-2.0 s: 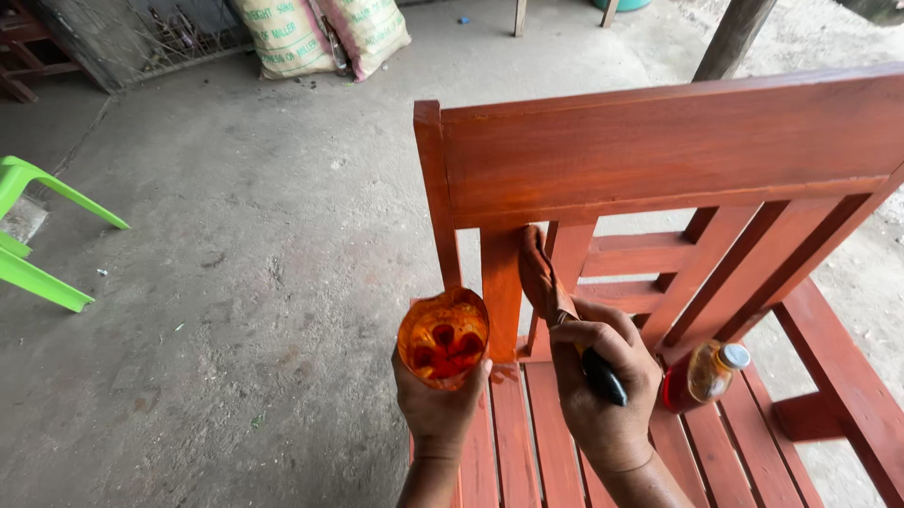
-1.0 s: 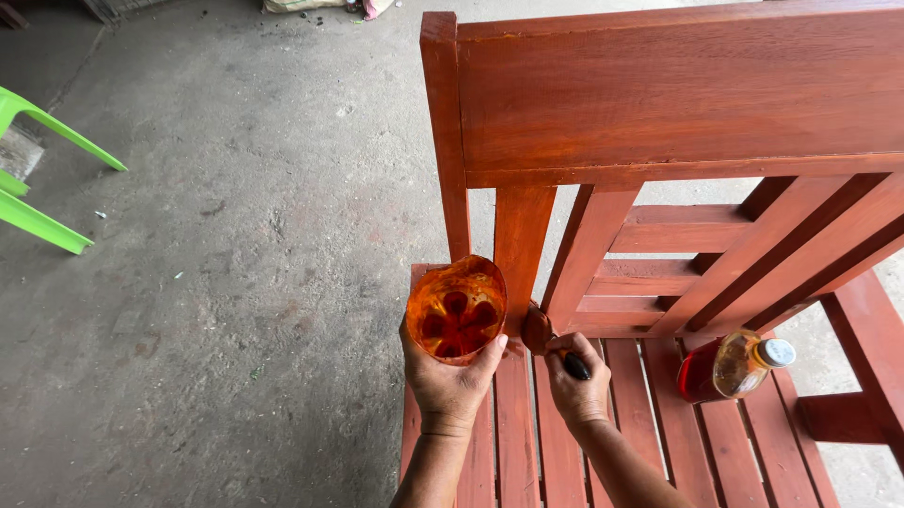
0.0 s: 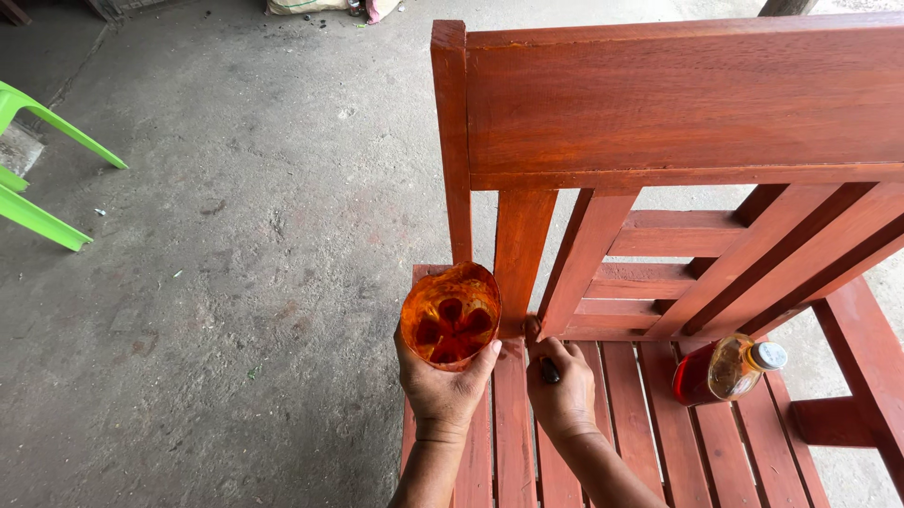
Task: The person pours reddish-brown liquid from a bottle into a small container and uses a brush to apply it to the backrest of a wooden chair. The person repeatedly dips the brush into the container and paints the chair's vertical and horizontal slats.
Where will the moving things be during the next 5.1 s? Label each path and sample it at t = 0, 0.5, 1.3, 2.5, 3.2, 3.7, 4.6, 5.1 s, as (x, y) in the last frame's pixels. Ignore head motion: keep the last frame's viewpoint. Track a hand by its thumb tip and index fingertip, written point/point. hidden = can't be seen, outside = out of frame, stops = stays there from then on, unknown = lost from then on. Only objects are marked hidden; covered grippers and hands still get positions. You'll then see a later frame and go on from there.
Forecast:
orange-stained cut plastic container: (451, 317) (453, 310) (440, 314) (455, 290) (440, 284) (436, 289) (448, 306) (453, 294)
cloth-wrapped brush with black and yellow handle: (541, 350) (562, 320) (529, 324) (567, 290) (571, 257) (570, 258) (531, 352) (592, 348)
left hand: (493, 342)/(424, 309) (499, 335)/(429, 299) (484, 340)/(416, 307) (507, 319)/(426, 279) (493, 313)/(409, 274) (488, 315)/(407, 279) (494, 332)/(423, 303) (500, 322)/(429, 287)
right hand: (535, 360)/(535, 353) (558, 327)/(561, 324) (523, 340)/(526, 317) (557, 335)/(545, 313) (565, 308)/(556, 313) (554, 315)/(549, 313) (534, 395)/(530, 396) (596, 369)/(591, 367)

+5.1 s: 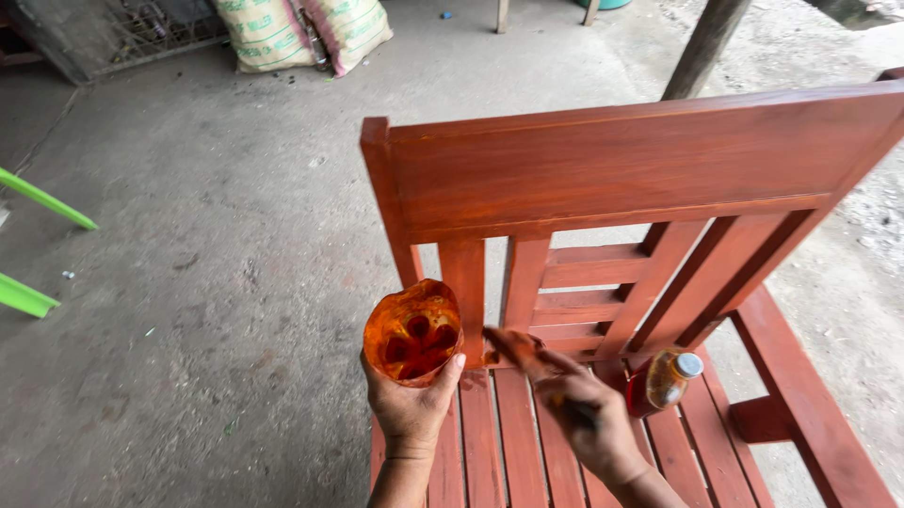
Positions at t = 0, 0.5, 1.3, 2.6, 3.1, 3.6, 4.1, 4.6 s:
orange-stained cut plastic container: (412, 333) (450, 317) (455, 298) (417, 306) (419, 303) (410, 302) (400, 297) (405, 308)
cloth-wrapped brush with black and yellow handle: (542, 373) (608, 281) (598, 286) (660, 277) (613, 280) (609, 289) (537, 312) (520, 338)
left hand: (457, 356)/(390, 328) (496, 344)/(428, 310) (501, 326)/(432, 291) (465, 333)/(389, 298) (465, 329)/(392, 296) (456, 328)/(385, 297) (449, 323)/(374, 291) (454, 331)/(381, 301)
right hand: (547, 392)/(542, 390) (618, 280)/(628, 277) (632, 280)/(628, 281) (655, 268)/(670, 272) (608, 267)/(626, 266) (620, 278)/(632, 279) (526, 331)/(533, 322) (509, 352)/(516, 347)

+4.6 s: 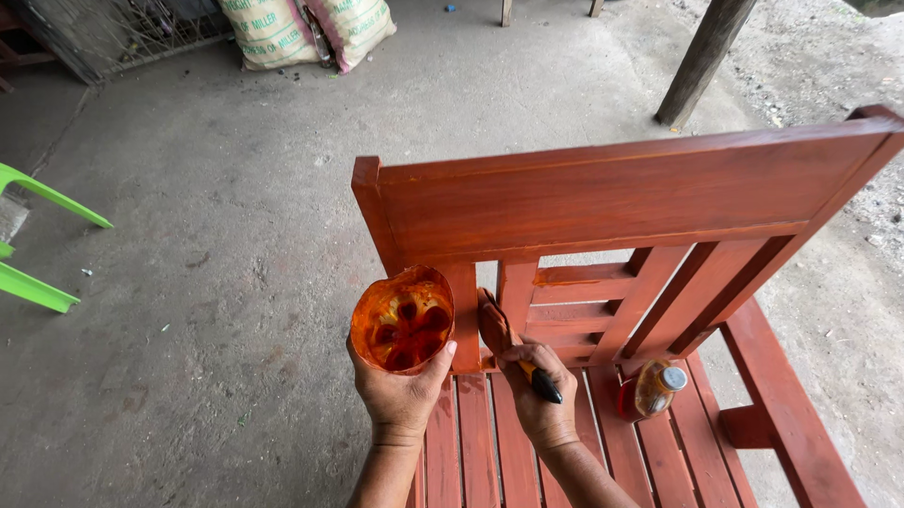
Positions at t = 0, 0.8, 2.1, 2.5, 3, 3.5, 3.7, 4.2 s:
orange-stained cut plastic container: (403, 320) (416, 334) (443, 279) (445, 267) (463, 268) (471, 257) stops
cloth-wrapped brush with black and yellow handle: (514, 347) (508, 374) (591, 285) (621, 306) (640, 296) (603, 294) stops
left hand: (450, 343)/(380, 314) (459, 360)/(392, 328) (490, 312)/(415, 267) (493, 300)/(419, 258) (508, 301)/(435, 256) (519, 292)/(442, 247) stops
right hand: (503, 360)/(510, 356) (503, 386)/(507, 379) (585, 286)/(589, 283) (622, 305)/(628, 305) (630, 302)/(630, 305) (604, 324)/(590, 312) (591, 328)/(576, 319) (589, 333)/(573, 319)

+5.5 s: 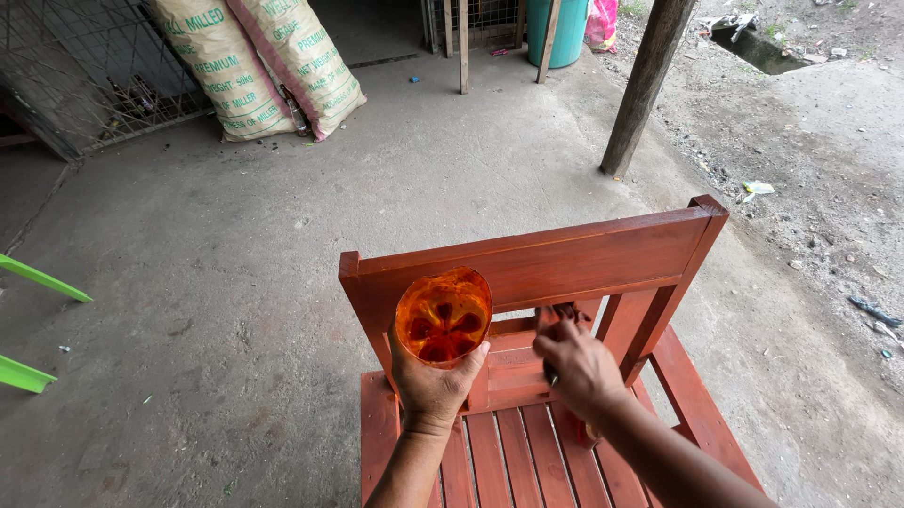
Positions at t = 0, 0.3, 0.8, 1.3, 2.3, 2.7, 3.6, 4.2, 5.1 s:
orange-stained cut plastic container: (444, 317) (435, 318) (435, 314) (421, 334) (429, 360) (431, 352) (433, 359) (426, 363) (449, 360)
cloth-wrapped brush with black and yellow handle: (554, 336) (545, 334) (556, 322) (567, 340) (539, 376) (542, 375) (562, 373) (561, 375) (544, 388)
left hand: (484, 342)/(416, 305) (476, 346)/(411, 309) (475, 338)/(412, 299) (460, 362)/(401, 330) (466, 385)/(406, 349) (468, 378)/(411, 343) (469, 384)/(410, 347) (464, 387)/(406, 351) (483, 383)/(426, 344)
right hand: (547, 365)/(536, 344) (536, 363)/(528, 340) (551, 326)/(549, 325) (557, 336)/(560, 336) (534, 374)/(540, 371) (539, 375)/(544, 372) (561, 371)/(565, 369) (562, 370)/(571, 366) (542, 387)/(547, 383)

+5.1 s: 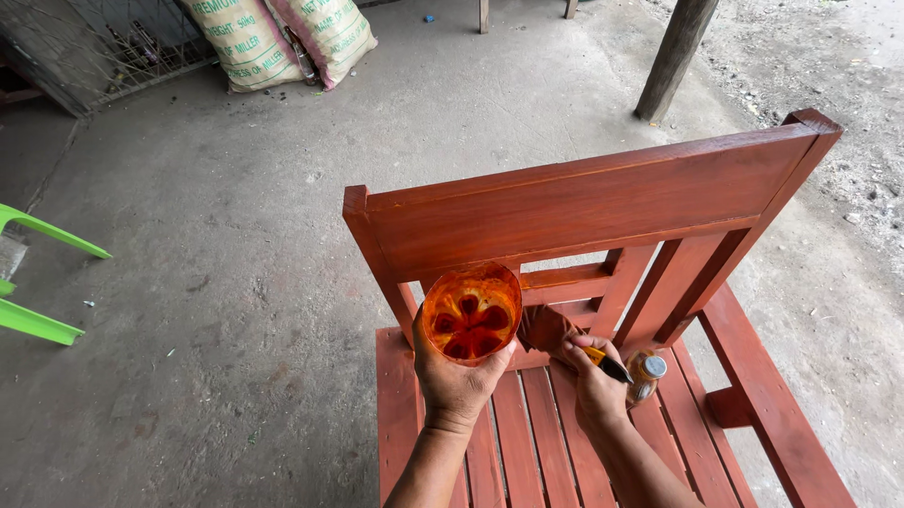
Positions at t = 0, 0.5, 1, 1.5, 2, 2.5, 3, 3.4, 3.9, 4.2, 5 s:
orange-stained cut plastic container: (472, 313) (459, 320) (457, 317) (463, 322) (457, 321) (449, 328) (460, 345) (464, 361) (460, 394) (464, 389) (494, 366)
cloth-wrapped brush with black and yellow handle: (573, 346) (550, 350) (566, 335) (569, 326) (571, 323) (589, 321) (574, 331) (593, 358) (576, 367) (569, 346) (562, 343)
left hand: (510, 339)/(447, 296) (501, 345)/(435, 308) (500, 345)/(434, 309) (505, 351)/(438, 312) (501, 352)/(434, 313) (493, 355)/(426, 321) (504, 369)/(437, 339) (507, 386)/(443, 353) (501, 417)/(440, 384) (501, 414)/(446, 380) (521, 395)/(474, 352)
right hand: (571, 344)/(578, 341) (553, 379)/(537, 363) (572, 363)/(555, 357) (561, 347)/(552, 334) (561, 338)/(559, 320) (576, 328)/(576, 323) (579, 324)/(586, 324) (595, 356)/(602, 355) (587, 367)/(591, 361) (587, 345)/(582, 344) (573, 334)/(573, 336)

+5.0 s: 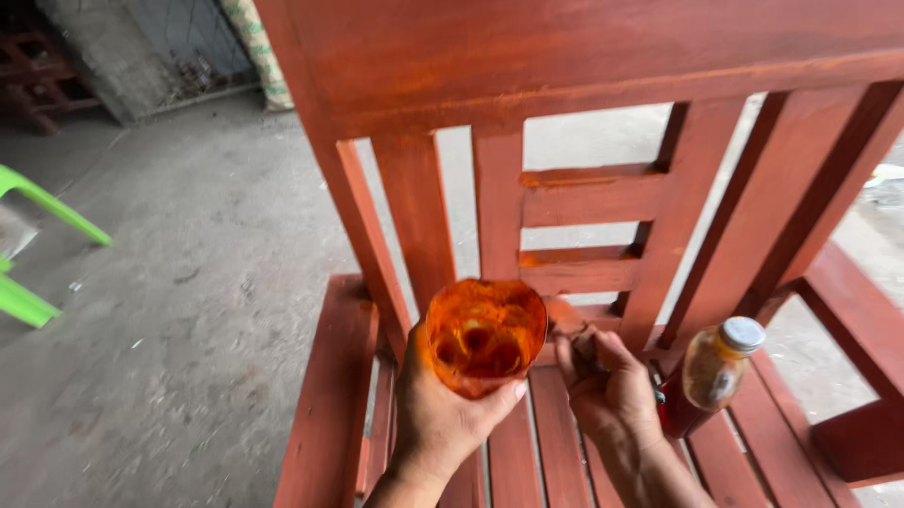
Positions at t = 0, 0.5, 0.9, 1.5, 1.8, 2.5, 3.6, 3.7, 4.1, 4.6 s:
orange-stained cut plastic container: (484, 336) (468, 332) (458, 288) (474, 274) (483, 270) (495, 259) (498, 259) (496, 257) (486, 255) (489, 254)
cloth-wrapped brush with black and yellow handle: (586, 339) (591, 326) (588, 299) (580, 292) (582, 292) (637, 286) (581, 316) (556, 318) (583, 293) (579, 285)
left hand: (522, 382)/(458, 314) (507, 384)/(444, 316) (493, 336)/(428, 283) (503, 322)/(437, 268) (511, 321)/(445, 267) (523, 308)/(453, 251) (526, 306)/(455, 250) (523, 306)/(452, 250) stops
right hand: (602, 327)/(602, 329) (594, 313)/(596, 314) (579, 287)/(590, 287) (582, 284)/(591, 284) (579, 290)/(587, 289) (638, 273)/(657, 267) (577, 329)/(569, 327) (555, 329)/(543, 325) (578, 323)/(564, 310) (594, 296)/(575, 289)

